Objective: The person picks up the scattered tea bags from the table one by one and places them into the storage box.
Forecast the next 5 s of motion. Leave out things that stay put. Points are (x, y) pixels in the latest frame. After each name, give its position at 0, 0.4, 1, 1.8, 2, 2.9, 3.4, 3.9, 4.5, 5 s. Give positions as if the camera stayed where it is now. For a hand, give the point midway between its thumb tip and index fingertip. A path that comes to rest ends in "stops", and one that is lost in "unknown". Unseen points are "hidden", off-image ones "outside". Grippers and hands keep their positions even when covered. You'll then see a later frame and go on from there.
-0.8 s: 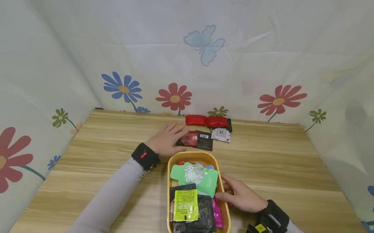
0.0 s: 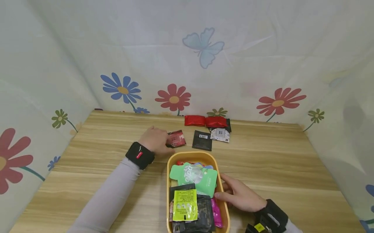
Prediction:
black tea bag with red pattern: (175, 139) (172, 141) (173, 137) (195, 193) (183, 195) stops
red foil tea bag: (216, 122) (216, 122) (216, 122) (216, 122) (216, 122) (216, 122) (216, 122) (215, 122) (218, 126) (214, 130)
left hand: (176, 147) (176, 139) (176, 136) (204, 189) (206, 189) (190, 149) (175, 162) (176, 168) stops
right hand: (215, 180) (215, 180) (215, 181) (215, 180) (215, 179) (216, 177) (221, 135) (219, 122) (219, 126) (214, 130)

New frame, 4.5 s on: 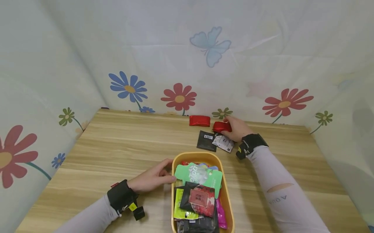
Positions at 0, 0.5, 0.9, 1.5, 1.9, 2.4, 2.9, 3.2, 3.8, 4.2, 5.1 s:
red foil tea bag: (223, 127) (219, 129) (202, 144) (187, 159) stops
black tea bag with white pattern: (223, 142) (223, 142) (223, 142) (223, 142) (223, 135) (223, 135) (225, 133) (221, 136) (188, 183) stops
right hand: (224, 127) (220, 130) (204, 145) (216, 137) (224, 135) (224, 137) (224, 135) (217, 140) (198, 171) (215, 142) (221, 137)

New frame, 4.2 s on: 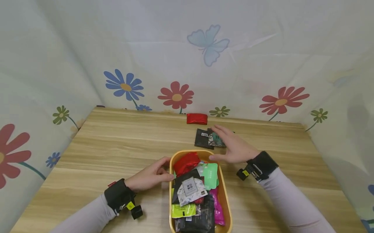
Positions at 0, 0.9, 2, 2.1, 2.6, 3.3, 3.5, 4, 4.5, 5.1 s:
black tea bag with teal pattern: (216, 138) (217, 137) (219, 133) (215, 136) (199, 166) (192, 180) stops
black tea bag with barcode: (227, 134) (227, 134) (227, 134) (227, 134) (227, 134) (227, 134) (220, 140) (221, 138) (221, 138) (224, 137)
right hand: (212, 141) (218, 136) (220, 135) (217, 137) (200, 165) (215, 143) (219, 139) (221, 137) stops

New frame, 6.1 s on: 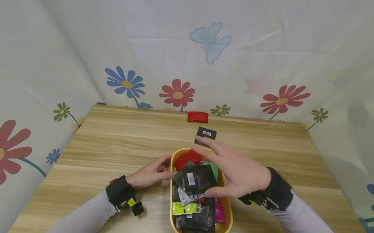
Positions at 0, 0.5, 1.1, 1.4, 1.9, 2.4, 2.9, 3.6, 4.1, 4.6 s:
black tea bag with barcode: (205, 135) (205, 135) (205, 136) (205, 136) (205, 137) (213, 133) (221, 140) (212, 209) stops
right hand: (201, 166) (213, 138) (208, 134) (207, 136) (207, 135) (213, 133) (220, 141) (210, 192) (207, 153) (202, 123)

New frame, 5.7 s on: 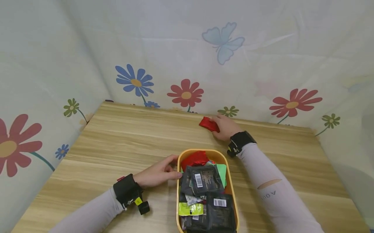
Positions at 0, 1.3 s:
red foil tea bag: (209, 125) (216, 151)
right hand: (213, 126) (219, 153)

